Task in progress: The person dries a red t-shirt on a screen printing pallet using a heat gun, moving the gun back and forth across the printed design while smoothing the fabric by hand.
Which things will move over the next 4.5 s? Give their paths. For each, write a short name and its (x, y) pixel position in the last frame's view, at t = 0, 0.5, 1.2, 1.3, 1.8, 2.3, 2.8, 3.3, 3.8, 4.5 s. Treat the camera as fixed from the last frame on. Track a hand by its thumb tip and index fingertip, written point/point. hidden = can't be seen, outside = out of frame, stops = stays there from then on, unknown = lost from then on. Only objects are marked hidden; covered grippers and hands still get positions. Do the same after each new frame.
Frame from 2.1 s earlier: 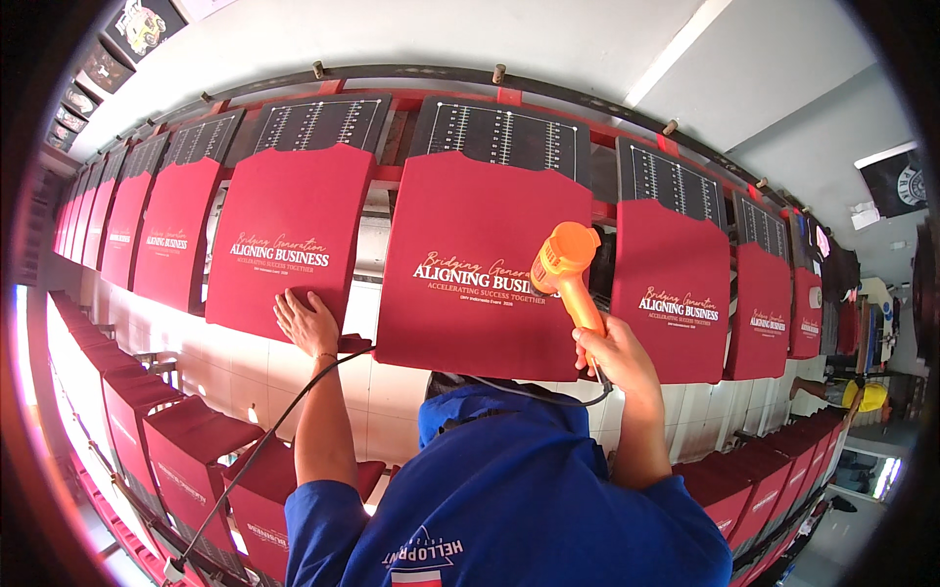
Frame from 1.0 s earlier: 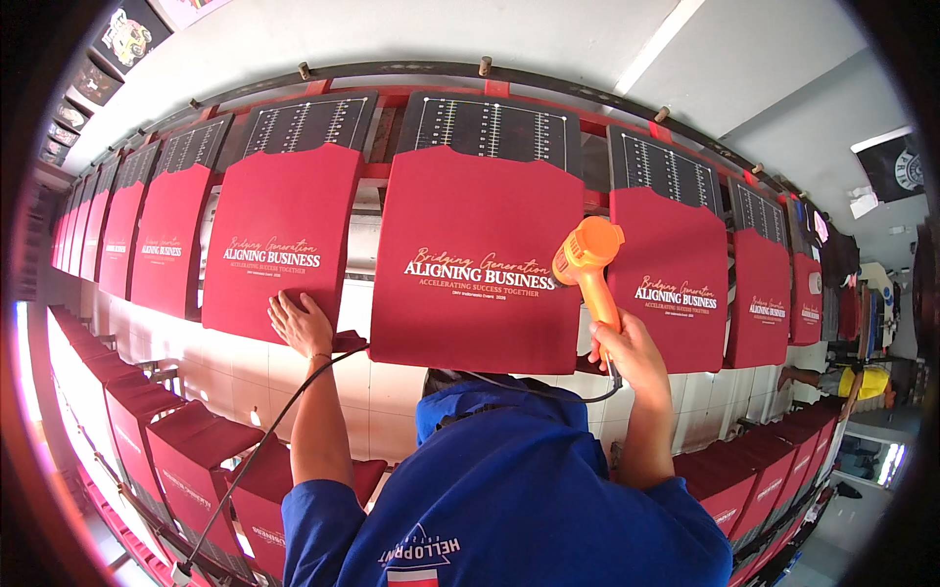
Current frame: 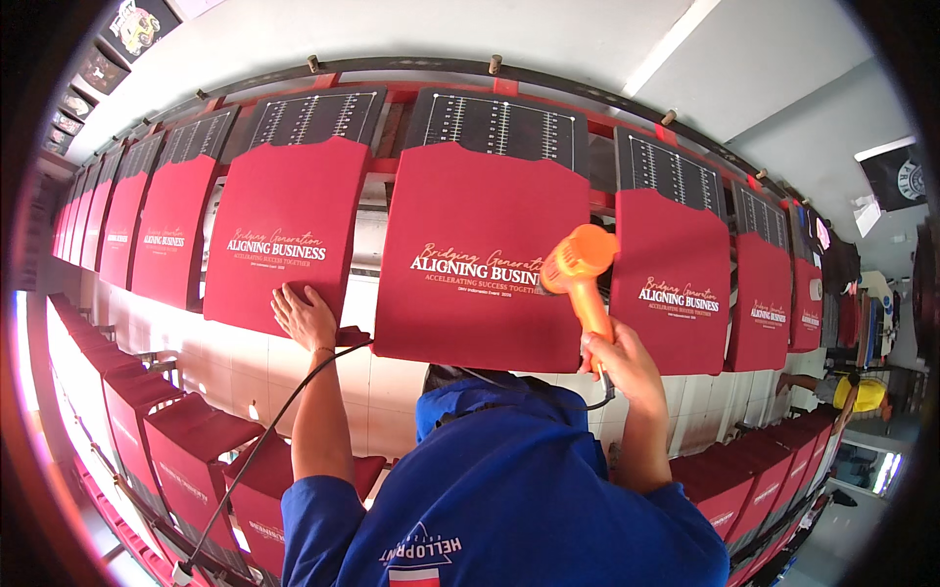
orange heat gun: (579, 271) (538, 279) (471, 268) (473, 265) (514, 277) (724, 294) (761, 302) stops
right hand: (584, 335)/(583, 336) (552, 343)/(551, 340) (493, 335)/(503, 338) (494, 337)/(502, 340) (525, 348)/(531, 357) (716, 343)/(708, 346) (759, 341)/(752, 342) stops

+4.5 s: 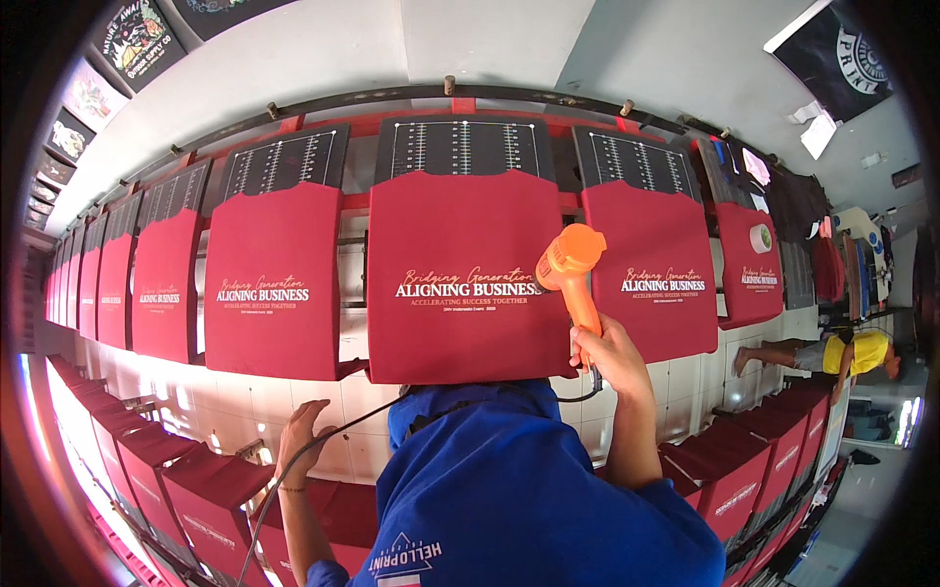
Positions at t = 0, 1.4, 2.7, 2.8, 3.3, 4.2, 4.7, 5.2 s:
orange heat gun: (571, 270) (528, 267) (483, 267) (477, 267) (465, 264) (433, 265) (412, 266) (399, 264)
left hand: (327, 421)/(323, 402) (299, 299)/(271, 294) (316, 291)/(287, 282) unknown
right hand: (577, 327)/(575, 331) (543, 326)/(544, 328) (507, 326)/(509, 325) (503, 325)/(506, 326) (493, 320)/(498, 322) (464, 320)/(470, 321) (445, 319)/(452, 320) (432, 320)/(436, 317)

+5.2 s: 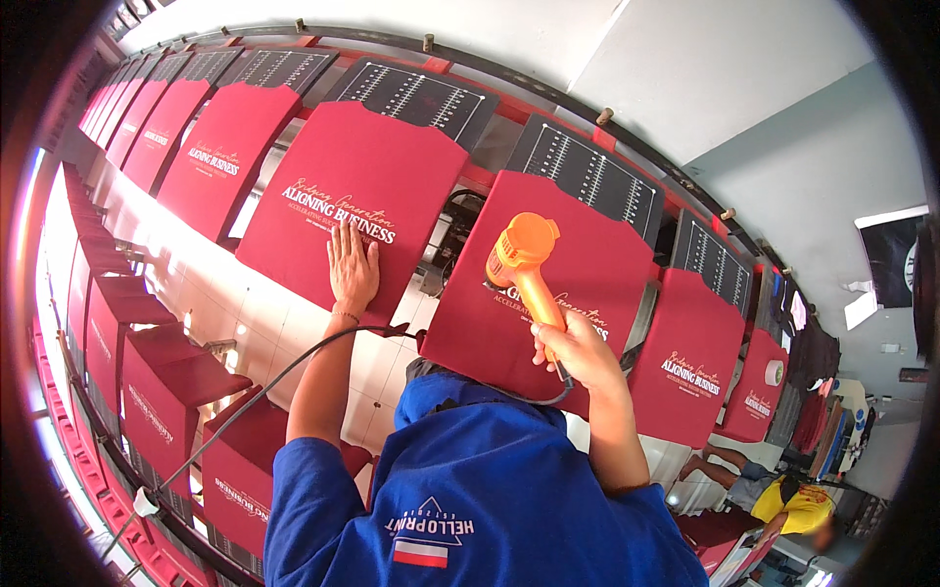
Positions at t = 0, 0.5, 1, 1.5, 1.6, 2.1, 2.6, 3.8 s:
orange heat gun: (524, 263) (514, 258) (546, 272) (556, 305) (559, 305) (572, 313) (591, 324) (758, 405)
left hand: (375, 245)/(352, 223) (395, 263)/(386, 233) (396, 258)/(390, 230) (401, 266)/(391, 238) (402, 266)/(391, 239) unknown
right hand: (533, 329)/(533, 326) (525, 324)/(523, 323) (551, 338)/(552, 337) (562, 372)/(560, 367) (562, 372)/(560, 367) (572, 375)/(571, 374) (590, 385)/(588, 383) (742, 431)/(736, 430)

